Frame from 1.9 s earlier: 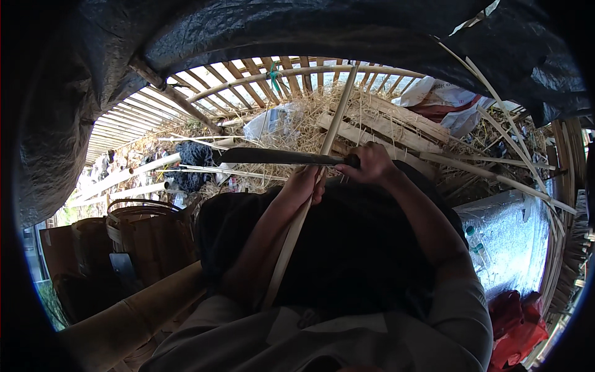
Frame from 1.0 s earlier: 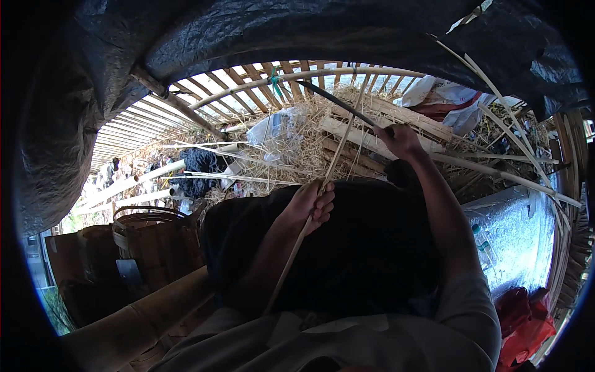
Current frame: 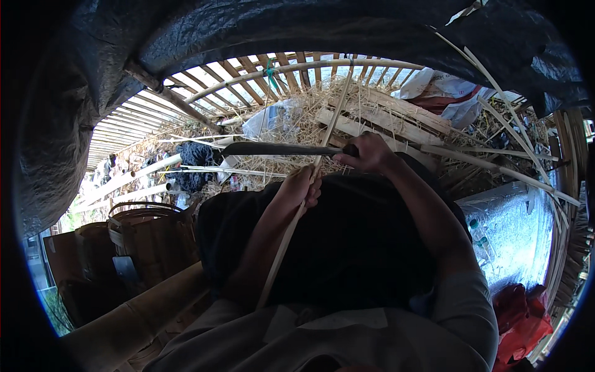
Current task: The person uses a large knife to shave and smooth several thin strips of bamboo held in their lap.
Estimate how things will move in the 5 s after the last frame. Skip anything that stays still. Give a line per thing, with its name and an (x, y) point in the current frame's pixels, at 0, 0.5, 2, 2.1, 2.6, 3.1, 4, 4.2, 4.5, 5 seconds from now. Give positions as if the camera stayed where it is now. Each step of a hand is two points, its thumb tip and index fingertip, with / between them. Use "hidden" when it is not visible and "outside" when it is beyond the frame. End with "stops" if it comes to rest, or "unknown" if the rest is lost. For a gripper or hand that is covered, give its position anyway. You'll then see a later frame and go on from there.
large dark-bladed knife: (293, 150) (299, 134) (298, 139) (300, 133) (320, 145) (291, 170) (292, 162) (294, 162) (295, 159) (288, 168)
thin bamboo strip: (308, 191) (312, 189) (302, 189) (304, 191) (313, 202) (300, 211) (308, 199) (309, 200) (307, 200) (305, 205)
left hand: (312, 164)/(318, 177) (315, 167)/(321, 181) (312, 164)/(317, 171) (315, 166)/(319, 172) (323, 183)/(327, 189) (309, 189)/(313, 200) (310, 187)/(316, 198) (310, 185)/(317, 197) (309, 184)/(315, 196) (308, 189)/(312, 202)
right hand: (334, 162)/(352, 156) (336, 151)/(355, 148) (341, 149)/(355, 147) (345, 152)/(359, 150) (367, 185)/(368, 169) (339, 186)/(362, 175) (338, 175)/(361, 166) (340, 173)/(359, 162) (340, 171)/(358, 162) (334, 177)/(353, 167)

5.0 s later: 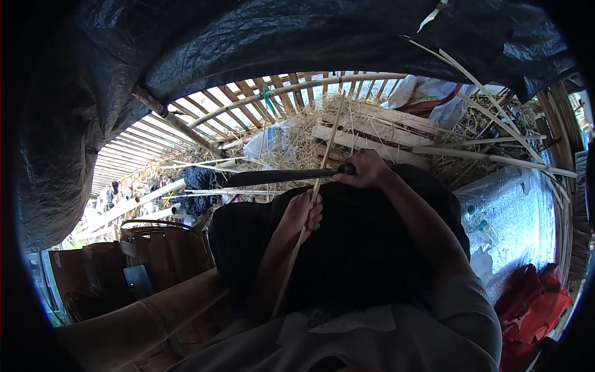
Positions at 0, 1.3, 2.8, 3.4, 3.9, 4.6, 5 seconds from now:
large dark-bladed knife: (293, 175) (297, 169) (347, 106) (368, 116) (369, 120) (350, 130) (349, 130)
thin bamboo strip: (311, 205) (316, 202) (313, 205) (327, 209) (329, 206) (319, 219) (316, 218)
left hand: (312, 190)/(318, 201) (317, 185)/(324, 201) (316, 191)/(322, 203) (328, 194)/(338, 205) (331, 191)/(338, 213) (237, 206)/(236, 204) (206, 201)/(208, 199)
right hand: (335, 179)/(352, 170) (337, 173)/(349, 163) (364, 128)/(381, 139) (355, 131)/(358, 141) (351, 140)/(354, 144) (334, 163)/(335, 169) (331, 164)/(331, 166)

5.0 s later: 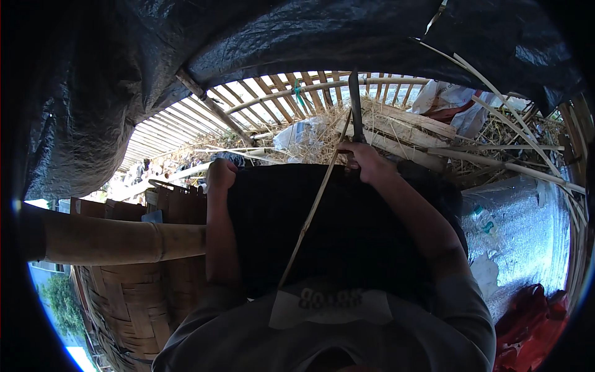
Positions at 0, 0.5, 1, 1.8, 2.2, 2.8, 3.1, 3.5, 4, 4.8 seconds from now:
large dark-bladed knife: (357, 117) (356, 114) (335, 104) (342, 115) (345, 108) (342, 119) (311, 151) (307, 156) (318, 140) (372, 108)
thin bamboo strip: (321, 193) (320, 190) (318, 184) (318, 182) (319, 180) (315, 174) (325, 174) (319, 174) stops
left hand: (229, 170)/(231, 169) (321, 146)/(325, 163) (326, 152)/(333, 165) (324, 163)/(329, 174) (321, 164)/(327, 176) (320, 157)/(324, 167) (332, 165)/(333, 170) (325, 163)/(328, 170) (324, 164)/(328, 175) (320, 158)/(327, 172)
right hand: (339, 145)/(339, 148) (338, 148)/(342, 153) (359, 124)/(371, 146) (364, 132)/(384, 137) (362, 126)/(382, 136) (367, 142)/(375, 157) (348, 168)/(368, 168) (351, 161)/(364, 152) (351, 157)/(368, 152) (384, 125)/(400, 144)

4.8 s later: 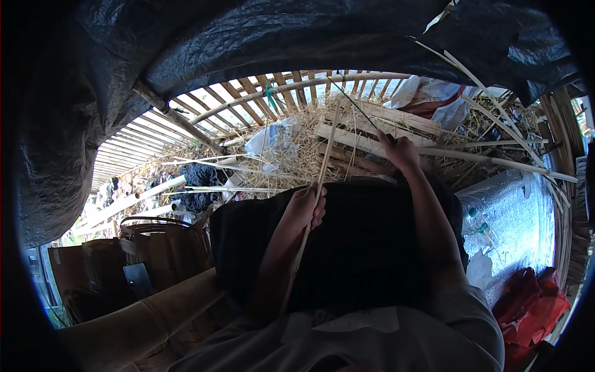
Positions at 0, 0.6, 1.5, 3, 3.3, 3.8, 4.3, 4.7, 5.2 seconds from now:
large dark-bladed knife: (363, 113) (292, 177) (296, 169) (330, 126) (326, 122) (316, 136) (351, 110) (293, 157) (293, 169)
right hand: (378, 134)/(394, 151) (334, 186)/(356, 179) (339, 175)/(354, 163) (358, 146)/(376, 143) (355, 143)/(373, 147) (351, 151)/(370, 151) (365, 129)/(375, 157) (337, 173)/(355, 173) (334, 178)/(354, 168)

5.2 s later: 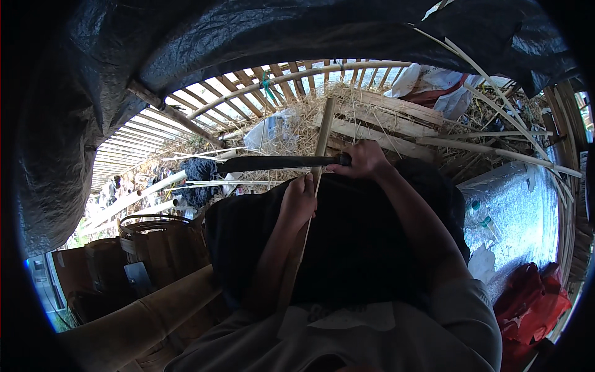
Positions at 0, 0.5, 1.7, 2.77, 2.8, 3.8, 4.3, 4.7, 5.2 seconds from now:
large dark-bladed knife: (288, 163) (374, 101) (363, 126) (367, 133) (365, 135) (377, 114) (383, 112) (390, 108) (403, 88)
thin bamboo strip: (310, 200) (324, 195) (333, 212) (328, 229) (327, 231) (308, 218) (299, 206) (298, 214) (302, 218)
left hand: (311, 175)/(315, 189) (322, 182)/(331, 201) (244, 183)/(227, 168) (251, 202)/(244, 191) (276, 203)/(268, 192) (331, 181)/(330, 160) (334, 152)/(337, 135) (312, 171)/(335, 165) (309, 177)/(326, 180)
right hand: (331, 170)/(351, 160) (384, 119)/(399, 131) (355, 146)/(359, 151) (356, 146)/(364, 155) (356, 147)/(364, 155) (386, 119)/(376, 138) (391, 114)/(383, 142) (401, 111)/(391, 142) (419, 114)/(411, 147)

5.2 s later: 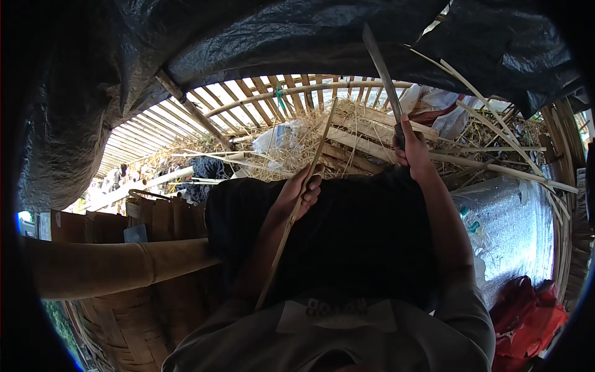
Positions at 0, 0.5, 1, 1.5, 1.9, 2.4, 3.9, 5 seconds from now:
large dark-bladed knife: (391, 93) (318, 113) (293, 172) (300, 164) (311, 147) (334, 127) (305, 166) (295, 238)
thin bamboo strip: (298, 200) (306, 194) (311, 195) (308, 195) (315, 194) (312, 203) (284, 182) (266, 263)
left hand: (308, 164)/(323, 168) (314, 167)/(322, 173) (315, 171)/(324, 181) (314, 171)/(322, 179) (320, 173)/(328, 183) (319, 182)/(326, 192) (292, 148)/(302, 157) (280, 211)/(297, 220)
right hand: (404, 115)/(398, 144) (346, 133)/(359, 147) (331, 175)/(348, 170) (333, 166)/(352, 163) (339, 158)/(358, 163) (352, 139)/(374, 149) (387, 199)/(372, 191) (568, 212)/(567, 203)

